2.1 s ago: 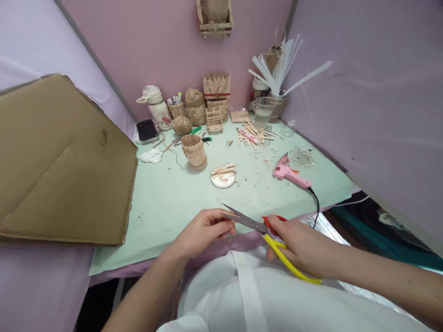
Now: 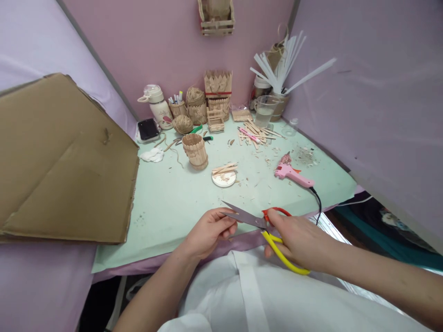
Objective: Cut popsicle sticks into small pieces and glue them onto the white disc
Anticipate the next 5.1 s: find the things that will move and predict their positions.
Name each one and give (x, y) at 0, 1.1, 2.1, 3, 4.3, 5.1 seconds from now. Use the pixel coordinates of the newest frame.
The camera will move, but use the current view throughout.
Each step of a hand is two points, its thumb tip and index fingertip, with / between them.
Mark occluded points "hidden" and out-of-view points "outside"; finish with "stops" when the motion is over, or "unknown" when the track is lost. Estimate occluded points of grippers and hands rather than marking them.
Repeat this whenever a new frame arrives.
scissors with yellow and red handles: (264, 227) (264, 220) (270, 229) (268, 220) (272, 229) (273, 233)
left hand: (238, 217)/(238, 221) (238, 207)/(240, 214) (244, 220)/(244, 224) (241, 208)/(243, 213) (244, 223)/(245, 226) (245, 228)/(244, 233)
right hand: (265, 238)/(271, 231) (266, 234)/(270, 223) (274, 245)/(278, 233) (271, 238)/(277, 227) (281, 251)/(279, 237) (283, 258)/(286, 239)

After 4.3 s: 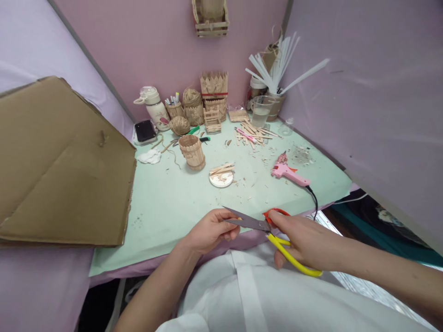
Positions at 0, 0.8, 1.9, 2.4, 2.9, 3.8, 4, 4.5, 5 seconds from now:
scissors with yellow and red handles: (268, 228) (269, 232) (270, 235) (269, 234) (268, 234) (269, 214) (268, 213) (260, 187) (262, 189)
wooden popsicle stick: hidden hidden hidden hidden hidden (231, 204) (230, 203) (235, 213) (230, 205)
left hand: (240, 223)/(242, 226) (241, 228)/(241, 232) (243, 233)/(242, 238) (242, 230)/(240, 238) (242, 230)/(240, 236) (232, 204)/(236, 199) (231, 203)/(232, 198) (239, 212)/(232, 205) (233, 206)/(231, 199)
right hand: (277, 250)/(275, 236) (280, 256)/(282, 238) (282, 249)/(284, 243) (279, 264)/(282, 241) (278, 252)/(280, 241) (264, 226)/(277, 229) (264, 225)/(275, 230) (242, 206)/(255, 200) (245, 203)/(261, 201)

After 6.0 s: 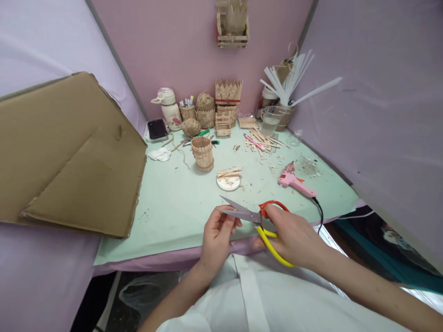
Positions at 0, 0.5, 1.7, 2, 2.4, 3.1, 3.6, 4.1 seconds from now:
scissors with yellow and red handles: (259, 220) (258, 222) (267, 216) (267, 215) (272, 197) (263, 200) (269, 207) (271, 222)
wooden popsicle stick: hidden hidden (235, 212) (234, 214) (241, 216) (255, 235) (244, 222) (240, 220)
left hand: (232, 214)/(234, 211) (232, 216)/(234, 214) (236, 211)/(236, 201) (235, 212)/(236, 208) (241, 215)/(237, 211) (257, 232)/(250, 219) (245, 220)/(247, 220) (235, 225)/(244, 219)
right hand: (258, 235)/(268, 224) (257, 239)/(267, 226) (263, 228)/(274, 228) (261, 227)/(275, 227) (251, 214)/(261, 211) (253, 225)/(261, 221) (262, 222)/(277, 217) (273, 243)/(277, 222)

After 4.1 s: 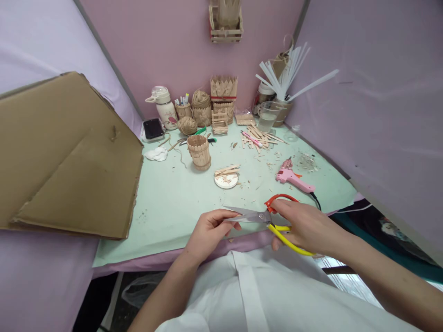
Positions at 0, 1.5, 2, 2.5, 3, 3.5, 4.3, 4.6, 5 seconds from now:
scissors with yellow and red handles: (269, 219) (268, 225) (275, 209) (272, 210) (268, 209) (259, 188) (267, 184) (266, 204) (266, 206)
wooden popsicle stick: (237, 218) hidden (237, 219) (231, 213) (232, 211) (238, 215) (232, 220) (232, 217) (231, 208)
left hand: (233, 223)/(241, 217) (234, 227)/(241, 226) (235, 218)/(240, 218) (231, 213)/(234, 209) (230, 209)/(233, 206) (238, 213)/(237, 207) (235, 211)/(236, 210) (234, 209)/(235, 208) (233, 205)/(235, 204)
right hand: (271, 239)/(274, 218) (273, 235)/(281, 232) (275, 221)/(284, 219) (269, 222)/(279, 222) (263, 220)/(276, 221) (243, 208)/(249, 204) (253, 196)/(264, 199) (257, 215)/(270, 217) (257, 217)/(273, 220)

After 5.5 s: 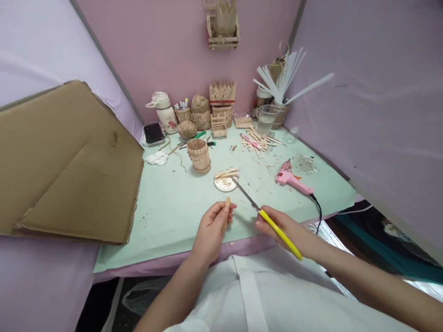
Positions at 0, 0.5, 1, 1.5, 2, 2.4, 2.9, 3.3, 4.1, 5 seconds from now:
scissors with yellow and red handles: (262, 213) (253, 219) (252, 219) (252, 221) (256, 218) (254, 220) (254, 222) stops
wooden popsicle stick: (227, 207) (234, 221) (238, 222) (239, 222) (236, 218) (238, 221) (239, 222) (238, 223) stops
left hand: (229, 206)/(235, 207) (233, 211)/(232, 209) (234, 213)/(232, 208) (235, 213)/(232, 208) (235, 213)/(233, 211) (235, 214)/(233, 211) (235, 216)/(233, 210) stops
right hand: (252, 224)/(267, 226) (251, 232)/(261, 224) (250, 231)/(258, 223) (251, 231)/(261, 227) (252, 230)/(265, 225) (252, 236)/(261, 224) (251, 236)/(262, 227) stops

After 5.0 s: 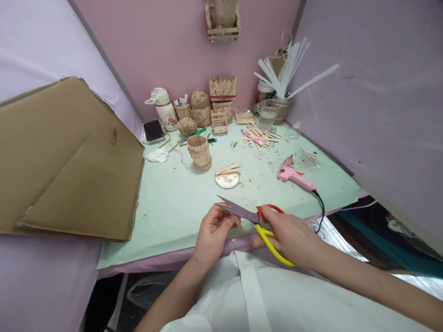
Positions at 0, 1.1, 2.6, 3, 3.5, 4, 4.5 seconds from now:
scissors with yellow and red handles: (257, 220) (262, 187) (263, 210) (260, 212) (254, 208) (253, 200) (250, 195)
wooden popsicle stick: (236, 219) (245, 226) (234, 208) (235, 205) (235, 204) (234, 198) (232, 197)
left hand: (235, 215)/(234, 211) (246, 218)/(245, 217) (237, 201)/(236, 199) (240, 195)/(236, 197) (238, 194)/(234, 196) (238, 186)/(234, 190) (235, 184)/(233, 188)
right hand: (254, 234)/(265, 225) (244, 208)/(252, 201) (257, 227)/(270, 226) (255, 223)/(270, 235) (247, 223)/(266, 228) (243, 208)/(262, 218) (239, 202)/(258, 211)

